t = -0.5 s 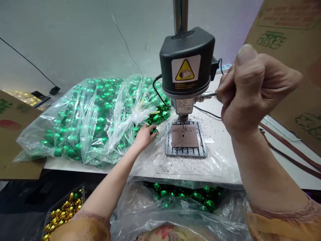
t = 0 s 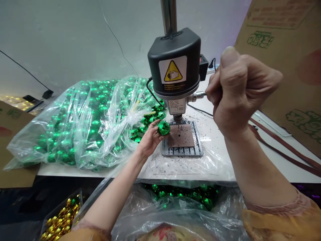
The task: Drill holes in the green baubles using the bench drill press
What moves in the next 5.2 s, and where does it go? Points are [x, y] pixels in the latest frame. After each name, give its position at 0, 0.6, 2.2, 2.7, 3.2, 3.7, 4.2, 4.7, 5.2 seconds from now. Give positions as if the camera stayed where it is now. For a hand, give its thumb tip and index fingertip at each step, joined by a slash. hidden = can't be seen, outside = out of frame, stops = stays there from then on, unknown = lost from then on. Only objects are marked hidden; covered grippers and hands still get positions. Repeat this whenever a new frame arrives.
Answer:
drill press feed lever: [204, 94] [206, 94] hidden [204, 102] [201, 95] [199, 94] [204, 94] stops
green faceted bauble: [164, 128] [174, 134] [180, 132] [180, 132] [178, 140] hidden hidden hidden hidden
green faceted bauble: hidden hidden hidden hidden hidden [152, 119] [163, 124] [175, 130] [179, 132]
left hand: [159, 124]/[160, 120] [175, 137]/[174, 126] [184, 136]/[179, 125] [184, 136]/[179, 125] [185, 146]/[177, 137] [153, 128]/[161, 124] [162, 124]/[161, 116] [177, 132]/[174, 123] [182, 136]/[178, 125]

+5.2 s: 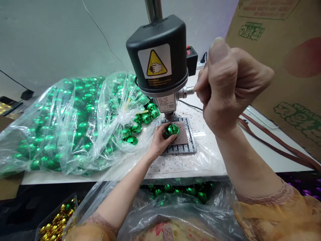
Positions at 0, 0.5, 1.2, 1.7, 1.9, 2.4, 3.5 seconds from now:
drill press feed lever: [192, 90] [193, 95] [193, 98] [192, 95] [191, 93] [187, 92] [193, 90]
left hand: [176, 134]/[171, 123] [176, 134]/[172, 122] [177, 134]/[172, 123] [177, 134]/[172, 123] [175, 137]/[169, 128] [152, 139]/[157, 136] [170, 130]/[165, 121]
right hand: [211, 43]/[201, 93] [212, 82]/[201, 114] [204, 103]/[203, 125] unknown

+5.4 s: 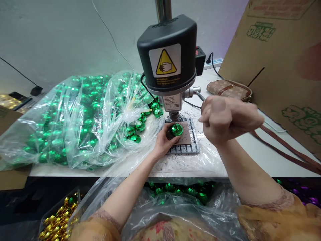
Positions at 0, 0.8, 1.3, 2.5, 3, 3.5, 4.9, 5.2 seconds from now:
drill press feed lever: [201, 97] [198, 88] [200, 89] [200, 93] [200, 97] [199, 100] [197, 91] [202, 90]
green faceted bauble: hidden [155, 112] [163, 120] [176, 130] [177, 129] [177, 130] hidden hidden
green faceted bauble: [135, 139] [135, 139] [135, 139] [135, 139] [135, 139] [135, 139] [163, 131] [170, 126]
left hand: [181, 136]/[175, 124] [154, 111]/[156, 109] [162, 117]/[162, 114] [180, 136]/[174, 124] [179, 136]/[174, 124] [179, 136]/[174, 124] [161, 128]/[160, 122] [170, 127]/[166, 120]
right hand: [205, 110]/[197, 116] [223, 28]/[203, 82] unknown

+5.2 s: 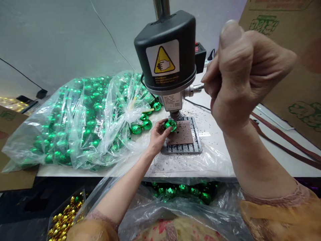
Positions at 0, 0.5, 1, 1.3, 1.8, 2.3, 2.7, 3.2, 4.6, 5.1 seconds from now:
drill press feed lever: [202, 87] [205, 86] [201, 87] [201, 91] [202, 94] [202, 96] [199, 88] [195, 88] [203, 86] [201, 90]
green faceted bauble: [171, 125] [177, 127] [178, 129] [178, 128] [177, 128] [177, 128] [175, 129] hidden hidden hidden
green faceted bauble: [146, 125] [146, 125] [146, 125] [146, 125] [146, 125] [146, 125] [146, 125] [146, 125] [177, 129] [178, 129]
left hand: [172, 126]/[168, 119] [180, 134]/[174, 122] [182, 133]/[175, 124] [182, 133]/[175, 124] [182, 133]/[175, 124] [182, 133]/[175, 124] [181, 134]/[174, 126] [155, 151]/[159, 149] [179, 133]/[174, 122] [181, 134]/[176, 123]

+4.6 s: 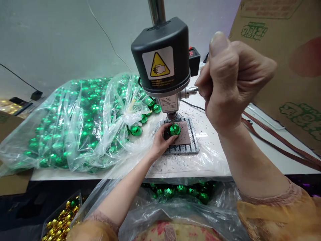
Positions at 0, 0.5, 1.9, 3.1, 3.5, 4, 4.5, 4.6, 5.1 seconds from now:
drill press feed lever: [196, 90] [194, 93] [195, 96] [193, 91] [197, 91] [195, 90] [197, 94] [196, 94] [197, 98]
green faceted bauble: [135, 131] [135, 131] [135, 131] [158, 135] [170, 130] [176, 130] stops
left hand: [177, 134]/[172, 123] [178, 135]/[173, 124] [179, 135]/[173, 124] [156, 131]/[157, 126] [172, 132]/[168, 124] [178, 135]/[172, 124] stops
right hand: [214, 26]/[200, 83] [212, 73]/[200, 107] [207, 87]/[200, 115] [215, 47]/[199, 92] [212, 42]/[202, 92] [216, 39]/[202, 92] [212, 83]/[203, 114] [212, 84]/[203, 115] [207, 105]/[202, 124]

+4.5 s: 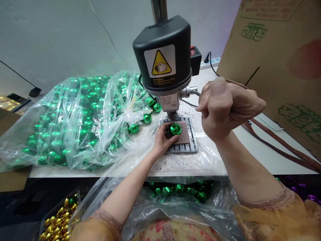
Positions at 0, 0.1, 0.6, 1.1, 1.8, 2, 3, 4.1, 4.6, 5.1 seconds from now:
green faceted bauble: [147, 118] [147, 118] [147, 118] [147, 118] [146, 118] [147, 118] [176, 129] [173, 128] stops
left hand: [178, 135]/[173, 124] [178, 135]/[173, 124] [178, 134]/[172, 124] [177, 135]/[171, 125] [148, 122]/[149, 116] [151, 120]/[150, 113] [178, 134]/[173, 122] stops
right hand: [213, 81]/[203, 113] [213, 83]/[203, 114] [207, 103]/[202, 123] [211, 52]/[199, 97] [214, 50]/[199, 93] [214, 52]/[199, 94] [214, 37]/[200, 89] [213, 82]/[205, 114] unknown

